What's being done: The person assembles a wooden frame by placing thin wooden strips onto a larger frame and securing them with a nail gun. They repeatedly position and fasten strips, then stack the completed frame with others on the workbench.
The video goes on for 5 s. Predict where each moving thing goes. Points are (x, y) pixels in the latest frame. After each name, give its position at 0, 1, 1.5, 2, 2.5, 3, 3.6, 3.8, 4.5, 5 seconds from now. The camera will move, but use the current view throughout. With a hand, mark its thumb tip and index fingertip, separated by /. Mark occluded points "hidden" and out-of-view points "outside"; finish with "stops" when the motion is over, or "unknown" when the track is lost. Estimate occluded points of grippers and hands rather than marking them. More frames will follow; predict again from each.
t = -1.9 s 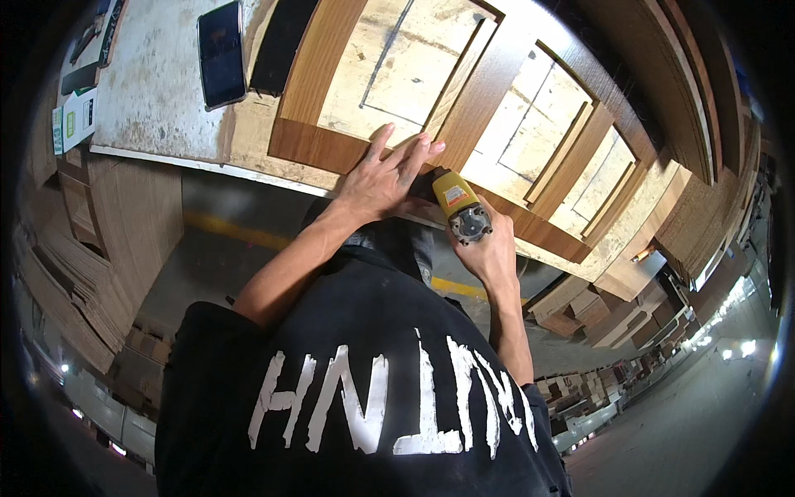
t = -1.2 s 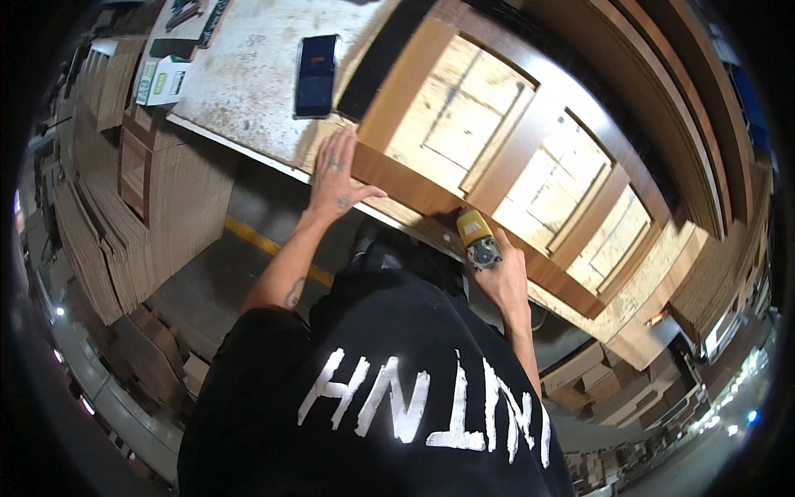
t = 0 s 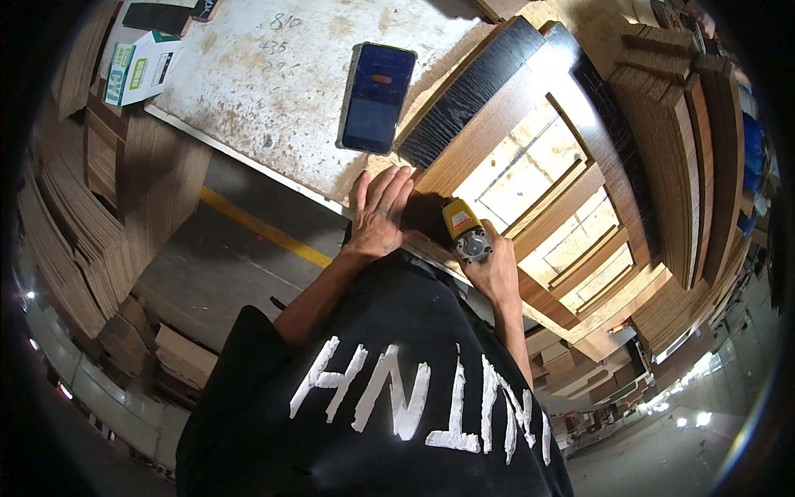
yellow pneumatic nail gun: (466, 230) (448, 243) (445, 242) (435, 234) (526, 287) (538, 309) (517, 298) (513, 297) stops
left hand: (424, 233)/(409, 180) (425, 238)/(409, 180) (424, 235)/(410, 180) (422, 229)/(411, 180) (391, 190)/(375, 156) (366, 165)/(361, 137) (367, 158)/(352, 118) (376, 145)/(364, 107) (390, 126)/(377, 78) (364, 141)/(347, 95)
right hand: (457, 251)/(477, 224) (437, 264)/(457, 235) (436, 265)/(456, 237) (429, 258)/(447, 222) (506, 294)/(521, 279) (519, 313)/(531, 307) (499, 303)/(515, 296) (494, 302)/(511, 293) (495, 297)/(511, 285) (495, 294)/(510, 284)

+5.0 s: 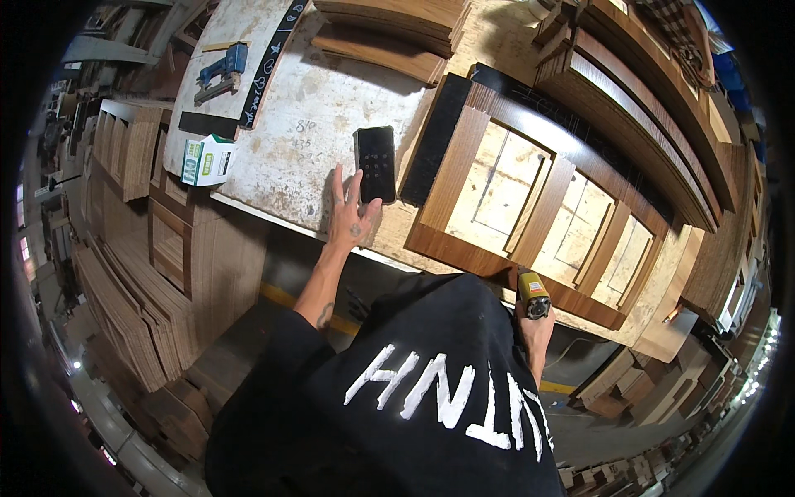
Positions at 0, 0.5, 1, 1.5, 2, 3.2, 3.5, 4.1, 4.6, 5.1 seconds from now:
yellow pneumatic nail gun: (533, 293) (558, 307) (643, 287) (657, 293) stops
brown wooden frame with three openings: (543, 212) (543, 212) (543, 212) (534, 199) (595, 226) (534, 220) (541, 217) (536, 209) (538, 208) (540, 202)
left hand: (379, 200)/(359, 170) (370, 196)/(344, 171) (510, 201)/(495, 183) (538, 187)/(516, 160) (580, 200)/(555, 169) (468, 277)/(481, 272) (505, 267)/(487, 259) (517, 244)/(513, 218) (518, 239)/(513, 215) (520, 237)/(519, 214)
right hand: (520, 303)/(533, 291) (544, 313)/(555, 305) (639, 291)/(652, 280) (630, 257)/(649, 253) (684, 290)/(689, 286) (636, 304)/(635, 293) (624, 286)/(639, 280) (626, 274)/(640, 270) stops

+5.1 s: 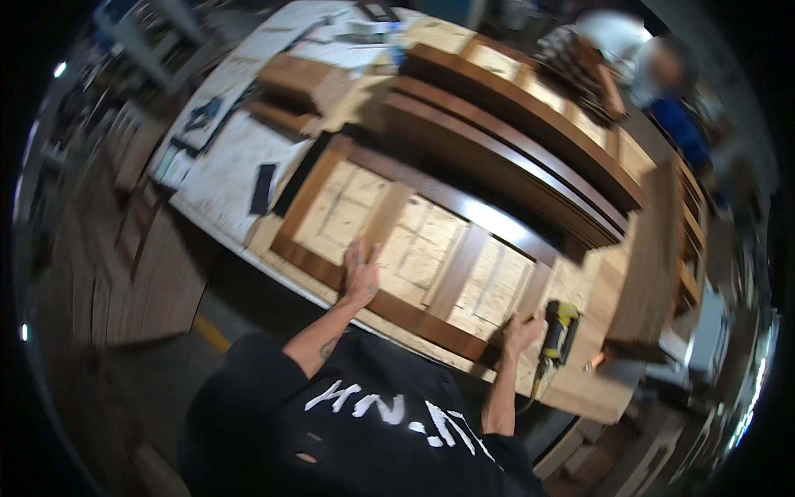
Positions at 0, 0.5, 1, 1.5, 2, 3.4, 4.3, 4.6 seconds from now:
yellow pneumatic nail gun: (559, 329) (559, 329) (559, 329) (559, 329) (583, 319) (563, 280) (570, 362) (567, 366)
left hand: (377, 265)/(376, 243) (397, 254)/(397, 228) (396, 256)/(394, 230) (534, 296)/(528, 267) (534, 300)/(529, 269) (540, 303)/(527, 275) (534, 289)/(536, 263) (543, 271)/(535, 244)
right hand: (517, 314)/(535, 308) (529, 316)/(550, 313) (526, 319)/(550, 315) (512, 325)/(537, 310) (571, 326)/(573, 322) (562, 296)/(562, 288) (559, 372)/(562, 370) (555, 373)/(558, 374)

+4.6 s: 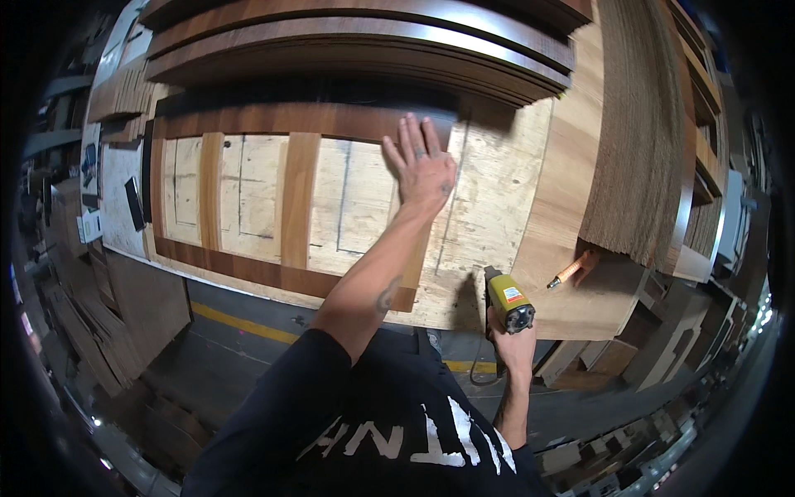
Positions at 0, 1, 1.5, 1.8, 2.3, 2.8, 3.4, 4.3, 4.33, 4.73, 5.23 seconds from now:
yellow pneumatic nail gun: (508, 302) (347, 141) (347, 144) (337, 139) (334, 140) (250, 137) (234, 132) (224, 125) (224, 123) (222, 145) (217, 149)
left hand: (452, 154)/(423, 117) (338, 173)/(303, 150) (338, 169)/(305, 150) (337, 168)/(309, 149) (332, 163)/(305, 144) (246, 163)/(218, 145) (247, 166)/(222, 150) (245, 164)/(218, 146) (245, 163)/(218, 146) (241, 158)/(217, 145) (187, 165)/(169, 148)
right hand: (492, 311)/(501, 307) (341, 165)/(360, 158) (347, 174)/(359, 154) (339, 169)/(345, 148) (332, 164)/(346, 153) (244, 165)/(266, 149) (233, 159)/(241, 136) (226, 143)/(237, 133) (225, 142)/(237, 133) (225, 164)/(239, 153) (214, 165)/(230, 157)

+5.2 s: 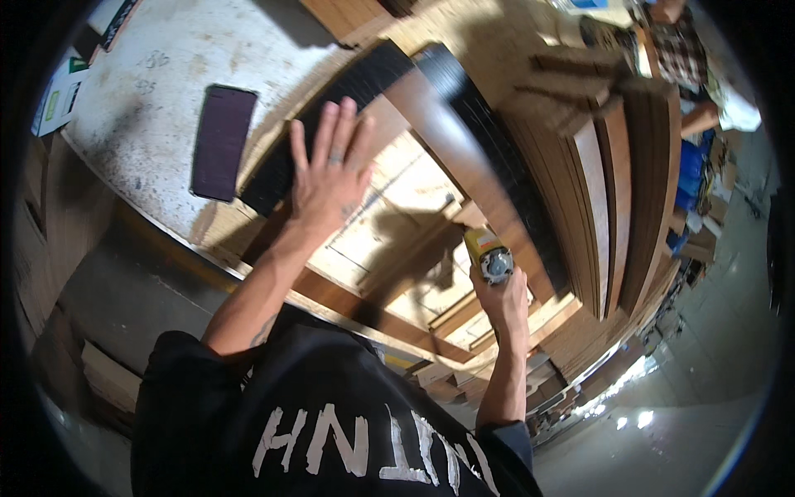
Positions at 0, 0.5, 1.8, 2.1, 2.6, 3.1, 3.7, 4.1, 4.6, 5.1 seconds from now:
yellow pneumatic nail gun: (488, 253) (446, 172) (447, 199) (471, 335) (476, 372) (475, 364) (479, 362) (479, 360) (464, 353) (453, 352)
left hand: (374, 167)/(366, 116) (381, 172)/(370, 127) (383, 160)/(366, 109) (366, 148)/(356, 104) (454, 311)/(456, 293) (452, 306)/(457, 292) (457, 306)/(462, 294) (461, 309)/(465, 296) (379, 271)/(346, 260) (393, 284)/(360, 272)
right hand: (475, 266)/(484, 262) (423, 195)/(434, 170) (424, 223)/(437, 213) (455, 348)/(460, 342) (466, 380)/(474, 370) (471, 372)/(476, 363) (475, 371)/(479, 363) (475, 370)/(479, 362) (459, 366)/(463, 353) (443, 361)/(450, 351)

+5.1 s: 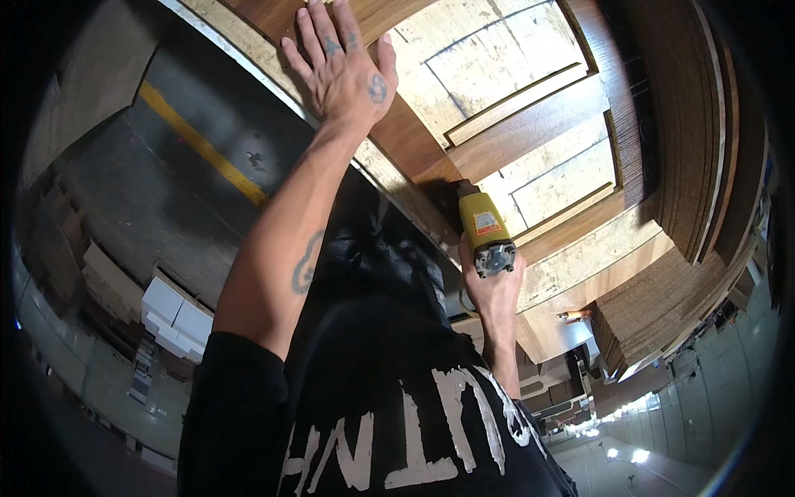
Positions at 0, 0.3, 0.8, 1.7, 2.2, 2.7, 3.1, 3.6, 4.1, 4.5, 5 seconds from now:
yellow pneumatic nail gun: (484, 229) (484, 230) (475, 218) (384, 114) (385, 116) (385, 107) (392, 106) (394, 110) (380, 94) (375, 99) outside
left hand: (392, 38)/outside (392, 40)/(341, 1) (393, 41)/(339, 3) outside outside outside outside outside outside outside outside
right hand: (463, 240)/(478, 229) (461, 245)/(480, 228) (456, 231)/(469, 223) (360, 139)/(386, 117) (358, 145)/(390, 113) (356, 125)/(386, 108) (363, 133)/(395, 100) (365, 127)/(395, 119) (349, 132)/(386, 94) (344, 122)/(377, 100) (250, 16)/outside

